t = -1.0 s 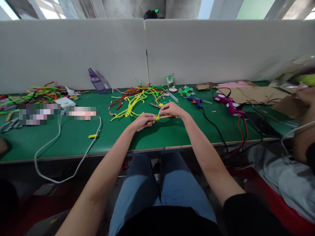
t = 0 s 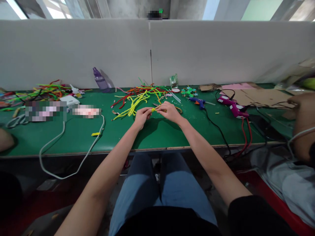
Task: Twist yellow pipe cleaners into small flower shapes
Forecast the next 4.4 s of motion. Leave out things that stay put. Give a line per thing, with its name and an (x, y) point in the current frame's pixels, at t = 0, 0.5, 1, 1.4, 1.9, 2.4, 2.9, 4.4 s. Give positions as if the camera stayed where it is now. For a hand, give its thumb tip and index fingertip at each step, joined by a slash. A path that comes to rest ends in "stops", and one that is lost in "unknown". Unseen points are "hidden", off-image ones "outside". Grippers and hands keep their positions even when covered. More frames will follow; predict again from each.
yellow pipe cleaner: (153, 110) (153, 108) (157, 113) (160, 117) (155, 112) (153, 109) (153, 109) (159, 115)
thin wooden stick: (156, 108) (158, 105) (162, 111) (165, 118) (158, 111) (156, 107) (157, 107) (162, 116)
left hand: (152, 110)/(154, 109) (151, 110)/(153, 109) (155, 114)/(155, 115) (160, 118)/(158, 119) (153, 113)/(155, 113) (151, 110)/(154, 107) (151, 110)/(154, 108) (157, 116)/(159, 116)
right hand: (157, 112)/(155, 113) (157, 110)/(156, 111) (162, 111)/(160, 112) (162, 113)/(163, 113) (158, 111)/(159, 112) (159, 112)/(158, 114) (158, 114)/(158, 116) (162, 111)/(163, 112)

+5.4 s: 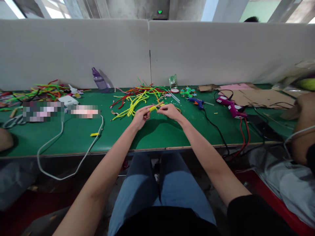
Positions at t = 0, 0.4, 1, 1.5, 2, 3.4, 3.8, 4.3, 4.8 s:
yellow pipe cleaner: (153, 108) (155, 111) (158, 117) (155, 113) (153, 108) (160, 109) (162, 106) (155, 108) (155, 110)
thin wooden stick: (156, 106) (158, 110) (163, 116) (157, 111) (155, 107) (153, 111) stops
left hand: (151, 110)/(154, 106) (153, 112)/(157, 109) (156, 117)/(160, 116) (153, 114)/(156, 112) (151, 110)/(154, 107) (146, 109)/(148, 108) (145, 112)/(146, 112) (156, 115)/(155, 107) (156, 116)/(155, 109)
right hand: (157, 112)/(160, 114) (158, 113)/(158, 113) (162, 114)/(163, 115) (159, 112)/(160, 113) (157, 109)/(159, 112) (163, 109)/(160, 109) (162, 109)/(163, 106) (156, 111)/(156, 111) (154, 113)/(155, 113)

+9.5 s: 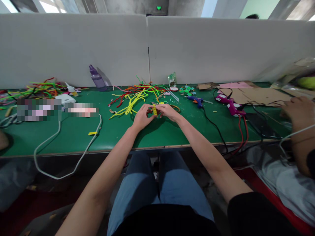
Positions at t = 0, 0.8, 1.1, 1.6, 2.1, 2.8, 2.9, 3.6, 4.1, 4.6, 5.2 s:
left hand: (155, 115)/(154, 109) (153, 115)/(153, 110) (153, 115)/(153, 110) (152, 115)/(153, 110) (152, 114)/(153, 111) (153, 113)/(153, 113) (153, 112)/(153, 113) (153, 112)/(153, 114) (155, 114)/(154, 116) (154, 111)/(151, 112) (156, 113)/(152, 114)

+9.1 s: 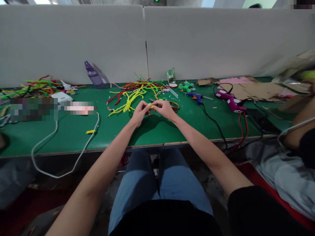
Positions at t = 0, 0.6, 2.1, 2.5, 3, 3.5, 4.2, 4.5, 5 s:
left hand: (152, 104)/(148, 108) (153, 112)/(151, 113) (152, 108)/(149, 108) (154, 109)/(152, 109) (154, 108)/(152, 108) (155, 111)/(154, 105) (153, 111)/(152, 97) (154, 111)/(153, 98) (154, 111)/(154, 101)

